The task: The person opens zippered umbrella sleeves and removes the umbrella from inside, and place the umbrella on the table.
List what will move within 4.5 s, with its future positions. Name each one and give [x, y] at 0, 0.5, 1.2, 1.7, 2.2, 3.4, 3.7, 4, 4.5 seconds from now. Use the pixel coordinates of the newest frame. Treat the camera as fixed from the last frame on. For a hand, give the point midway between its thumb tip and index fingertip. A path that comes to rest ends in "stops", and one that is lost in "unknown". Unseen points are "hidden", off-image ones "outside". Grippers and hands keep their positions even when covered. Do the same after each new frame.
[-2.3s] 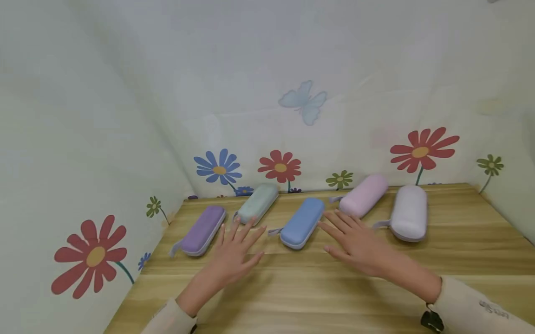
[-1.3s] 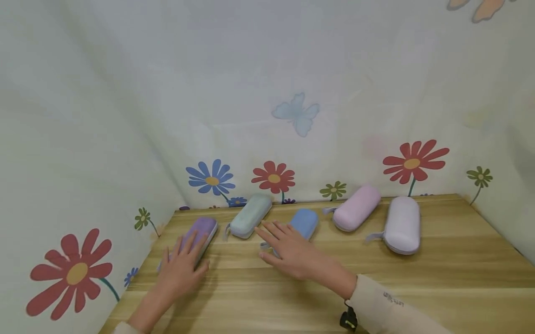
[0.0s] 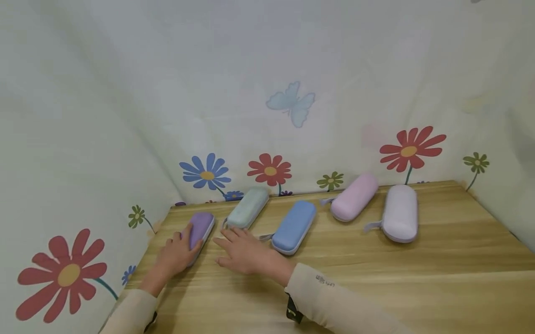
purple zippered umbrella case: [195, 237] [194, 237] [192, 252] [191, 248] [201, 260] [204, 259] [200, 259] [198, 256] [199, 254]
left hand: [193, 228] [193, 230] [190, 245] [190, 248] [197, 264] [198, 245] [200, 248] [204, 256] [203, 245]
right hand: [210, 244] [211, 250] [219, 235] [225, 233] [225, 230] [231, 236] [233, 237] [233, 237] [232, 250]

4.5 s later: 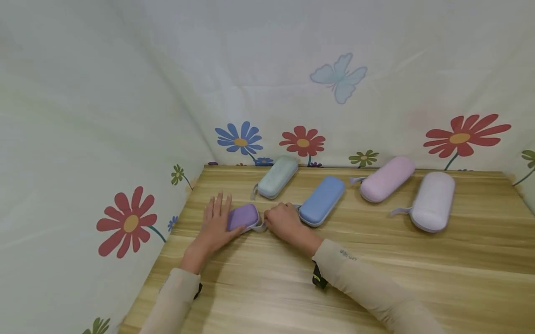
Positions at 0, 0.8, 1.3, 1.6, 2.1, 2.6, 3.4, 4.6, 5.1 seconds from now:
purple zippered umbrella case: [233, 221] [232, 222] [232, 222] [233, 224] [233, 224] [234, 225] [234, 226] [238, 235] [242, 223]
right hand: [261, 219] [251, 230] [255, 227] [253, 231] [258, 225] [259, 216] [259, 214] [257, 219] [262, 227]

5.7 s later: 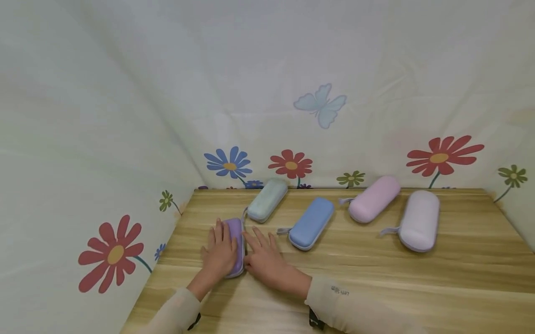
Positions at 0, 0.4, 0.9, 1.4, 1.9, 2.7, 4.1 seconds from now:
purple zippered umbrella case: [231, 247] [231, 247] [234, 248] [236, 250] [237, 254] [239, 262] [229, 257]
left hand: [226, 227] [229, 228] [231, 229] [232, 232] [235, 237] [242, 249] [223, 229]
right hand: [242, 264] [241, 261] [244, 251] [246, 245] [250, 239] [259, 232] [247, 265]

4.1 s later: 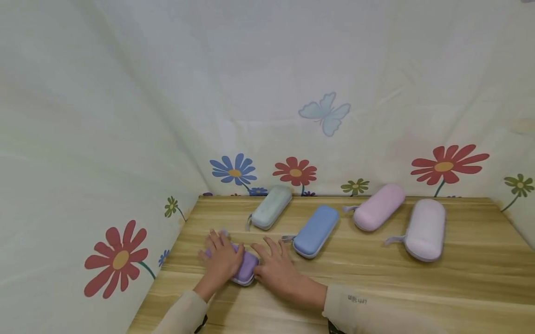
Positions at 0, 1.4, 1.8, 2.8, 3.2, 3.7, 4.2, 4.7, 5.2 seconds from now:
purple zippered umbrella case: [233, 263] [236, 267] [236, 267] [231, 264] [220, 253] [214, 249] [214, 250] [218, 245] [218, 245]
left hand: [227, 235] [238, 239] [238, 239] [230, 235] [213, 227] [204, 228] [213, 246] [219, 239] [220, 237]
right hand: [252, 272] [243, 242] [244, 243] [260, 236] [263, 234] stops

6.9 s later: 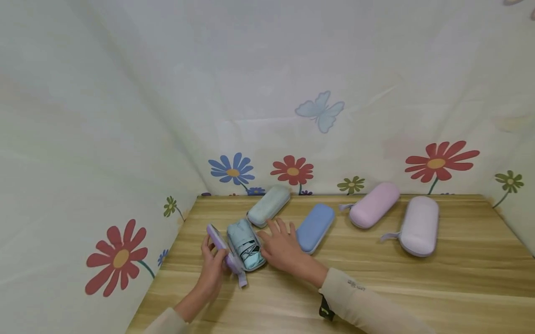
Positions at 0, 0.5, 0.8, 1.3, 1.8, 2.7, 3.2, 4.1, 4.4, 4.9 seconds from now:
purple zippered umbrella case: [233, 250] [231, 253] [231, 256] [227, 251] [222, 248] [219, 243] stops
light teal folded umbrella: [246, 244] [246, 244] [246, 244] [246, 244] [246, 244] [232, 235] stops
left hand: [214, 238] [215, 253] [217, 261] [217, 246] [210, 243] stops
right hand: [255, 238] [253, 239] [251, 241] [245, 244] [236, 244] [229, 239] stops

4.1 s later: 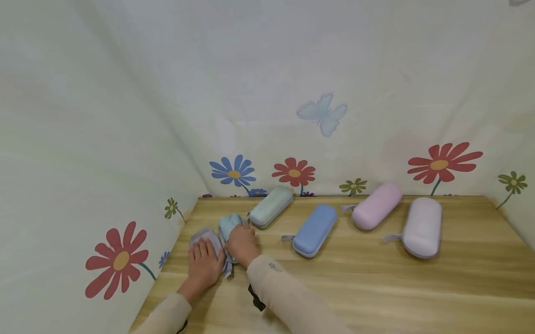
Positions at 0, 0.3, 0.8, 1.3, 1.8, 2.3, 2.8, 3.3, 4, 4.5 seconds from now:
purple zippered umbrella case: [220, 244] [220, 245] [221, 245] [216, 232] [220, 231] [220, 228] [219, 225] [219, 225] [217, 213] [218, 212]
light teal folded umbrella: [233, 237] [233, 237] [233, 238] [232, 238] [240, 288] [232, 280] [230, 275] [233, 276] [210, 261] [206, 258]
left hand: [212, 242] [211, 243] [212, 241] [211, 233] [213, 226] [214, 222] [222, 228] [231, 252] [217, 241] [215, 239]
right hand: [227, 240] [228, 240] [230, 240] [230, 240] [233, 275] [226, 267] [243, 256] [281, 239] [294, 233] [298, 238]

